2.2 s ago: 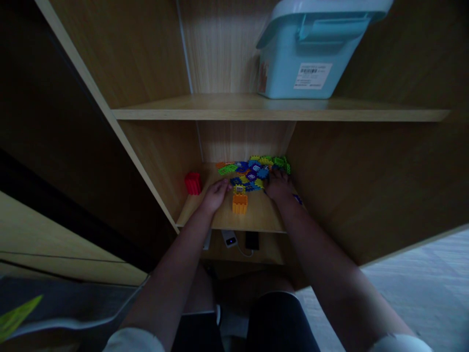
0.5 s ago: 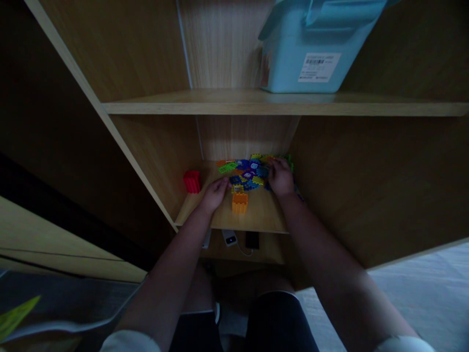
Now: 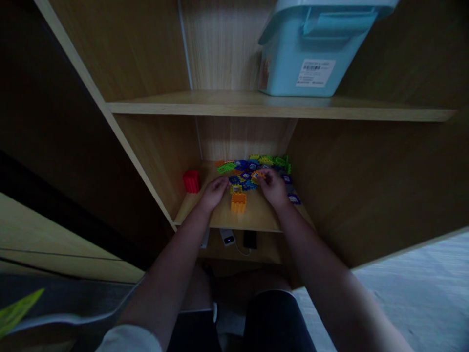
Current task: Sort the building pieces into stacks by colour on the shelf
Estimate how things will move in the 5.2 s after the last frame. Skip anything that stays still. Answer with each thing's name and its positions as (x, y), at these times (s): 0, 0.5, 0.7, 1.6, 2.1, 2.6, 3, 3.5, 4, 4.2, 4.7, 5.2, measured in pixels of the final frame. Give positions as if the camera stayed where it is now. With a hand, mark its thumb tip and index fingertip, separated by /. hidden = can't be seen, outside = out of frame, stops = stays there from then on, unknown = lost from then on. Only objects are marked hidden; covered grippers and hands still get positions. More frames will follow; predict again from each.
orange gear tile with white sticker: (258, 175) (255, 180) (254, 180) (251, 180) (250, 178) (243, 181) (239, 181) (238, 181) (240, 180) (243, 177) (241, 192) (239, 195)
left hand: (228, 178)/(231, 185) (229, 179)/(231, 184) (229, 178)/(230, 185) (230, 180)/(231, 185) (233, 181)/(232, 184) (238, 186)/(237, 182) (237, 182)/(236, 184) (236, 181)/(236, 184) (234, 178)/(235, 183) stops
right hand: (259, 174)/(259, 171) (253, 181)/(257, 175) (254, 180)/(256, 176) (251, 184)/(252, 175) (254, 179)/(257, 176) (246, 184)/(249, 179) (242, 187)/(245, 177) (241, 188)/(243, 175) (242, 188)/(245, 177) (245, 185)/(249, 175) (245, 200)/(245, 189) (243, 203)/(242, 194)

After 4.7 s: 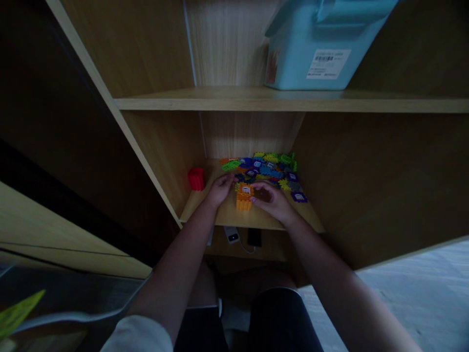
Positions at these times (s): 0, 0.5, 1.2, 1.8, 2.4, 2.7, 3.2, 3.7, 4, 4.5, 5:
orange gear tile: hidden hidden hidden hidden hidden hidden hidden hidden hidden (268, 169) (265, 182)
right hand: (251, 198)/(251, 187) (248, 201)/(248, 192) (248, 202)/(249, 192) (249, 203)/(249, 192) (269, 178)/(267, 177) (270, 173)/(274, 174) (269, 175)/(275, 175) (270, 176)/(276, 175) (270, 176)/(275, 178) (272, 173)/(269, 169) (263, 185)/(260, 178)

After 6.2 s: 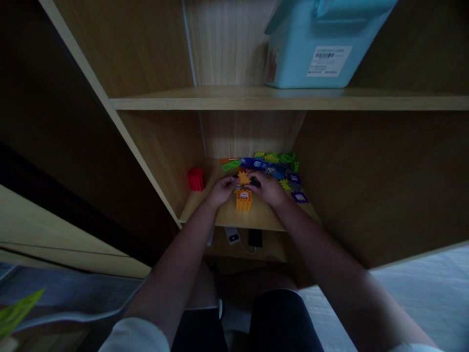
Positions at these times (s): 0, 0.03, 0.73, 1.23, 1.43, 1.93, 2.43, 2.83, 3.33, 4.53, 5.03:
orange gear tile: (244, 178) (244, 178) (252, 175) (246, 191) (245, 192) stops
right hand: (245, 187)/(246, 179) (245, 187)/(246, 179) (255, 184)/(262, 176) (249, 198)/(253, 187) (249, 198)/(252, 188) (248, 200)/(251, 189) (248, 201)/(249, 190) (245, 204)/(247, 188) stops

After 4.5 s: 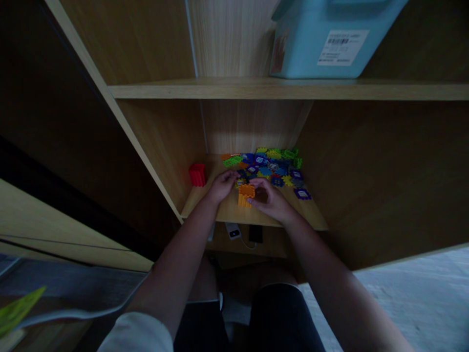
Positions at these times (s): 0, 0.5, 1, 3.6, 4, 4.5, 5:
orange gear tile: (241, 166) (241, 166) (241, 166) (244, 161) (252, 152) (266, 167) (252, 179)
left hand: (238, 172)/(241, 177) (238, 172)/(241, 177) (238, 172)/(241, 177) (245, 156)/(244, 160) (250, 150)/(249, 151) (264, 163)/(265, 168) (243, 175)/(240, 167)
right hand: (247, 200)/(250, 183) (247, 199)/(250, 183) (247, 200)/(250, 184) (267, 176)/(260, 182) (262, 178)/(263, 174) (265, 179)/(274, 166) (257, 187)/(259, 179)

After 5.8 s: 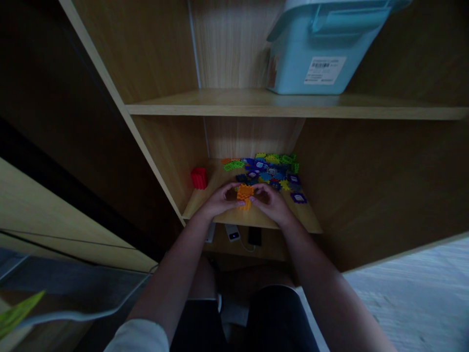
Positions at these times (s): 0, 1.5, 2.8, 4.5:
left hand: (245, 204)/(243, 186) (244, 202)/(244, 187) (244, 202)/(244, 187) (234, 163)/(228, 165)
right hand: (250, 198)/(251, 189) (249, 201)/(251, 190) (249, 200)/(250, 190) (268, 179)/(260, 186)

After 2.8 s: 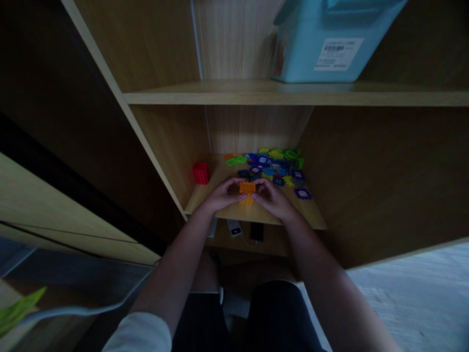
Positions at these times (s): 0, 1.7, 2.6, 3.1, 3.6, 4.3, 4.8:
orange gear tile: (229, 156) (232, 154) (236, 154) (236, 154) (240, 149) (239, 152) (239, 153)
left hand: (247, 198)/(247, 182) (236, 158)/(230, 160) (231, 164)/(226, 161) (223, 160)/(221, 155) (238, 152)/(239, 152) (239, 153)/(238, 151) (240, 158)/(241, 158)
right hand: (252, 195)/(253, 185) (272, 174)/(263, 181) (268, 176)/(263, 181) stops

